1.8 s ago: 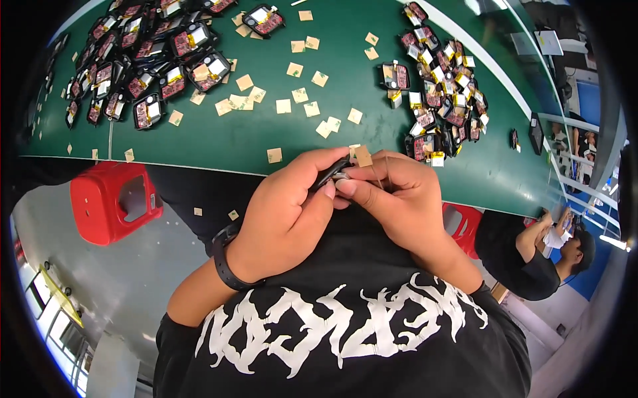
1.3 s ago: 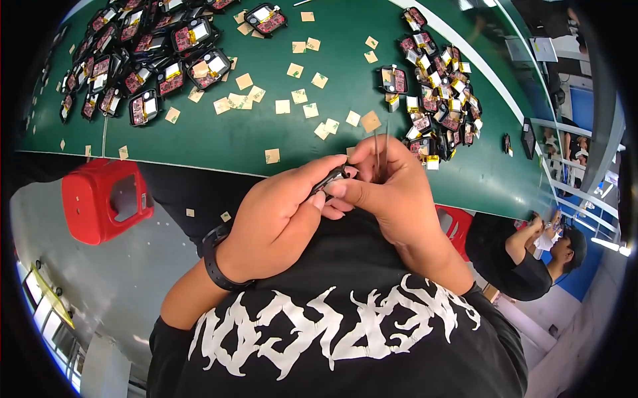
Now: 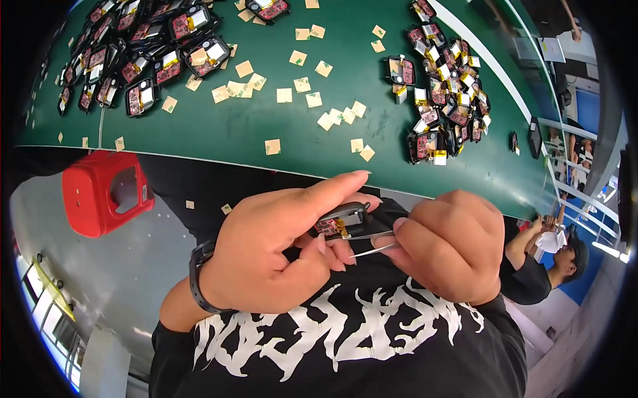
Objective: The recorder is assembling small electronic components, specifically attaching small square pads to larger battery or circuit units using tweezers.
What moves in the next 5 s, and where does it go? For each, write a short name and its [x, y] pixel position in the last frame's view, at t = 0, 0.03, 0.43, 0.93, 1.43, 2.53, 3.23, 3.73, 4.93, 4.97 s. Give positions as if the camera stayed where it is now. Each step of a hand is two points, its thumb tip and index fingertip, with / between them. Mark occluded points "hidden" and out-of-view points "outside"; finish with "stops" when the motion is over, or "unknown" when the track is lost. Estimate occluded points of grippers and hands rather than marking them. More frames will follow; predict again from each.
metal tweezers: [374, 244] [374, 245] [374, 244] [364, 250] [360, 258] [449, 152] [400, 102] [394, 88] [331, 129] [331, 128]
black housing with red circuit board and battery: [340, 221] [340, 222] [342, 225] [340, 233] [339, 241] [213, 148] [110, 90] [137, 102] stops
black housing with red circuit board and battery: [401, 72] [401, 72] [401, 72] [401, 72] [401, 72] [401, 72] [401, 72] [396, 78] [300, 121] [300, 120]
left hand: [314, 232]/[359, 172] [312, 233]/[359, 173] [299, 241]/[360, 175] [298, 243]/[359, 188] [296, 251]/[362, 197] [204, 159]/[216, 110] [121, 75]/[104, 61] [284, 146]/[288, 124] [301, 133]/[315, 126] [299, 132]/[314, 126]
right hand: [385, 244]/[406, 223] [386, 243]/[406, 225] [406, 234]/[411, 232] [395, 239]/[400, 239] [384, 250]/[391, 246] [442, 163]/[455, 147] [392, 105]/[417, 81] [385, 95]/[410, 76] [351, 141]/[359, 132] [351, 140]/[358, 132]

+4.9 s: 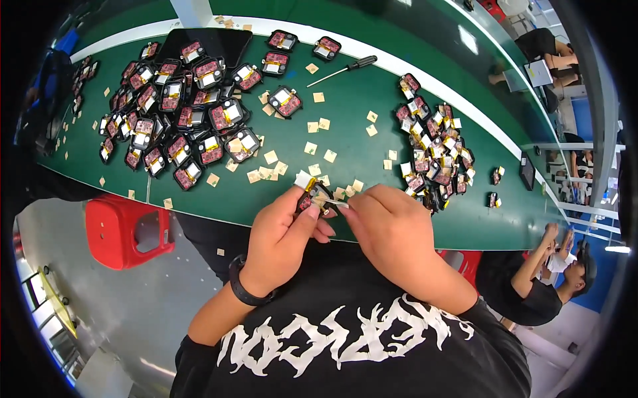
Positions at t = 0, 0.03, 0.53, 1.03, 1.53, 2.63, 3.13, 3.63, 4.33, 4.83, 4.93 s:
metal tweezers: [337, 203] [337, 202] [354, 196] [371, 191] [382, 200] [376, 201] [365, 198] [368, 243] [413, 251] [400, 251] [391, 243]
black housing with red circuit board and battery: [314, 199] [314, 199] [323, 208] [323, 203] [322, 204] [325, 212] [321, 222] [315, 263] [370, 251] [382, 236] [372, 230]
tan square backing paper: hidden hidden hidden hidden hidden hidden [359, 182] [366, 230] [413, 263] [356, 236] [346, 230]
left hand: [315, 207]/[325, 200] [313, 206]/[325, 200] [317, 212]/[333, 205] [318, 207]/[329, 195] [320, 205]/[325, 204] [327, 226]/[332, 215] [324, 231]/[327, 224] [311, 273]/[317, 245] [339, 262]/[363, 229] [359, 250]/[371, 225] [349, 245]/[359, 221]
right hand: [352, 211]/[357, 205] [352, 211]/[357, 205] [340, 192]/[343, 180] [341, 208]/[347, 202] [347, 215]/[357, 213] [336, 213]/[349, 207] [326, 218]/[340, 215] [326, 257]/[336, 257] [374, 254]/[390, 255] [378, 251]/[392, 245] [369, 246]/[382, 241]

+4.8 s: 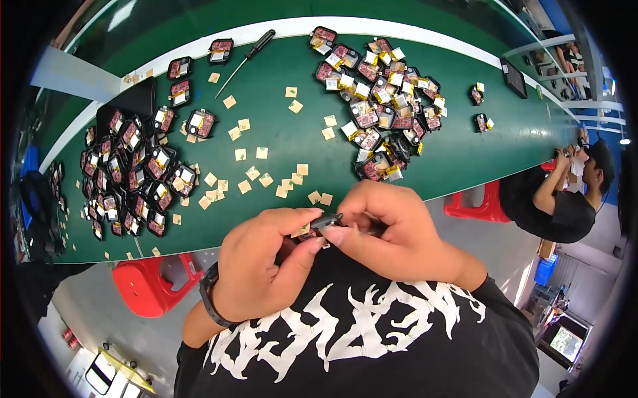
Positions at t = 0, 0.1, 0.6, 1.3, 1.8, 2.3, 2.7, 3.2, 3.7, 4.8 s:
metal tweezers: [359, 230] [349, 223] [352, 103] [330, 105] [327, 190] [307, 259] [331, 219] [304, 207] [287, 208] [299, 210]
black housing with red circuit board and battery: [321, 226] [312, 220] [142, 202] [102, 182] hidden hidden hidden hidden hidden hidden
black housing with red circuit board and battery: hidden hidden hidden [328, 87] [297, 154] [270, 222] [268, 211] [267, 207] [270, 209] [262, 204]
tan square backing paper: [301, 231] [293, 226] [301, 168] [310, 114] [306, 207] [296, 276] hidden hidden hidden hidden
left hand: [314, 242]/[312, 215] [306, 238]/[303, 212] [150, 207]/[130, 196] [105, 174]/[92, 186] [89, 198]/[91, 198] [271, 230]/[272, 195] [269, 221]/[268, 194] [267, 213]/[267, 192] [265, 216]/[267, 194] [262, 208]/[258, 193]
right hand: [332, 239]/[347, 227] [323, 234]/[338, 223] [353, 110]/[356, 80] [339, 108]/[341, 94] [318, 184]/[307, 163] [310, 241]/[298, 229] [321, 233]/[345, 213] [312, 216]/[325, 207] [304, 210]/[315, 207] [292, 218]/[284, 200]

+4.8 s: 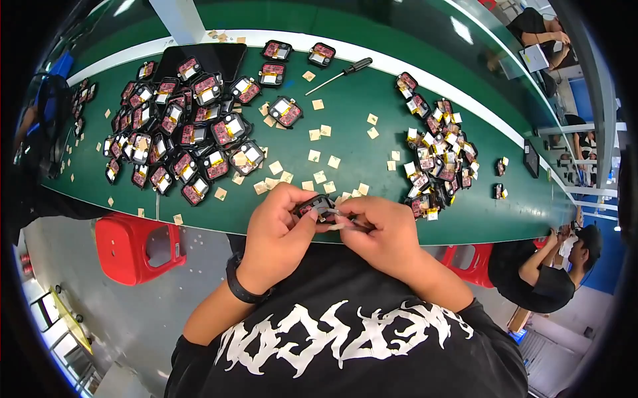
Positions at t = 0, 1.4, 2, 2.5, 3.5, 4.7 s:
metal tweezers: [351, 223] [350, 189] [357, 224] [363, 258] [345, 282] [347, 280]
black housing with red circuit board and battery: [316, 208] [314, 208] [320, 230] [326, 247] [329, 264] [331, 262]
tan square backing paper: [337, 226] hidden [375, 207] [372, 222] stops
left hand: [315, 212]/[316, 196] [312, 219]/[318, 195] [315, 237]/[326, 209] [309, 259]/[331, 218] [309, 271]/[338, 236] [313, 268]/[338, 237]
right hand: [340, 228]/[340, 210] [315, 212]/[328, 201] [363, 220]/[379, 228] [372, 265]/[383, 254] [377, 285]/[368, 273] [380, 282]/[372, 272]

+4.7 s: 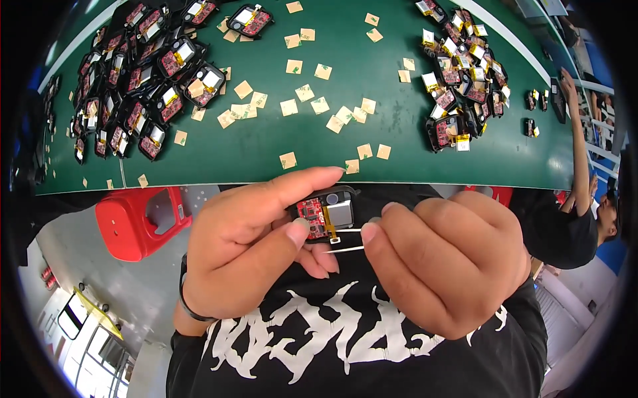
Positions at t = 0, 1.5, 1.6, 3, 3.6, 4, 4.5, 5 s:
metal tweezers: [351, 240] [349, 259] [349, 259] [378, 224] hidden hidden hidden [396, 192]
black housing with red circuit board and battery: [326, 214] [329, 230] [329, 230] [320, 215] [144, 126] [89, 66] hidden hidden
black housing with red circuit board and battery: [445, 131] [445, 131] [445, 131] [445, 131] [445, 131] [439, 131] [427, 126] [381, 162]
left hand: [300, 224]/[334, 175] [295, 236]/[330, 182] [296, 236]/[331, 183] [297, 231]/[325, 173] [143, 136]/[131, 108] [98, 69]/[85, 61] [149, 115]/[143, 103] [354, 167]/[364, 122]
right hand: [399, 240]/[387, 228] [395, 259]/[385, 245] [395, 259]/[384, 245] [378, 233]/[384, 213] [445, 163]/[472, 138] [430, 162]/[456, 136] [420, 164]/[433, 115] [391, 189]/[393, 137]

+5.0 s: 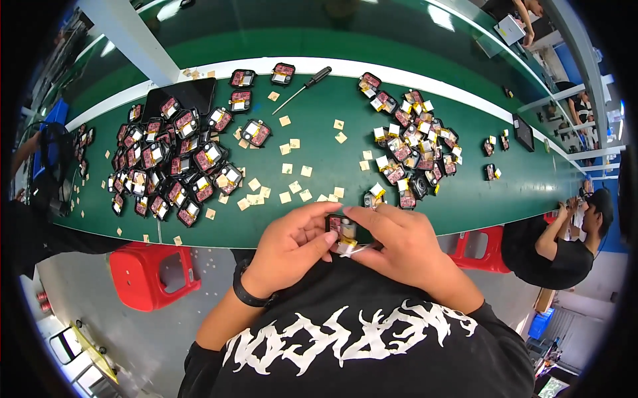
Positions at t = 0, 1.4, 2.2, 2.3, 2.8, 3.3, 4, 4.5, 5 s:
metal tweezers: [361, 249] [346, 238] [354, 226] [353, 227] [354, 224] [355, 211] [349, 215] [343, 218] [349, 233]
black housing with red circuit board and battery: [341, 230] [315, 219] [314, 218] [314, 218] [310, 219] [312, 213] [310, 216] [299, 237] [295, 259]
tan square backing paper: hidden hidden [339, 210] [337, 211] [336, 209] [338, 194] [333, 186] [328, 210] [333, 227]
left hand: [331, 235]/[336, 203] [315, 225]/[319, 201] [320, 224]/[324, 202] [320, 225]/[324, 202] [324, 222]/[324, 205] [320, 220]/[325, 200] [315, 223]/[320, 200] [311, 244]/[319, 217] [299, 270]/[318, 231]
right hand: [359, 247]/[353, 212] [336, 249]/[333, 224] [339, 227]/[343, 221] [339, 228]/[343, 221] [336, 225]/[337, 219] [333, 214]/[332, 212] [320, 211]/[329, 209] [319, 234]/[334, 232] [322, 255]/[333, 247]

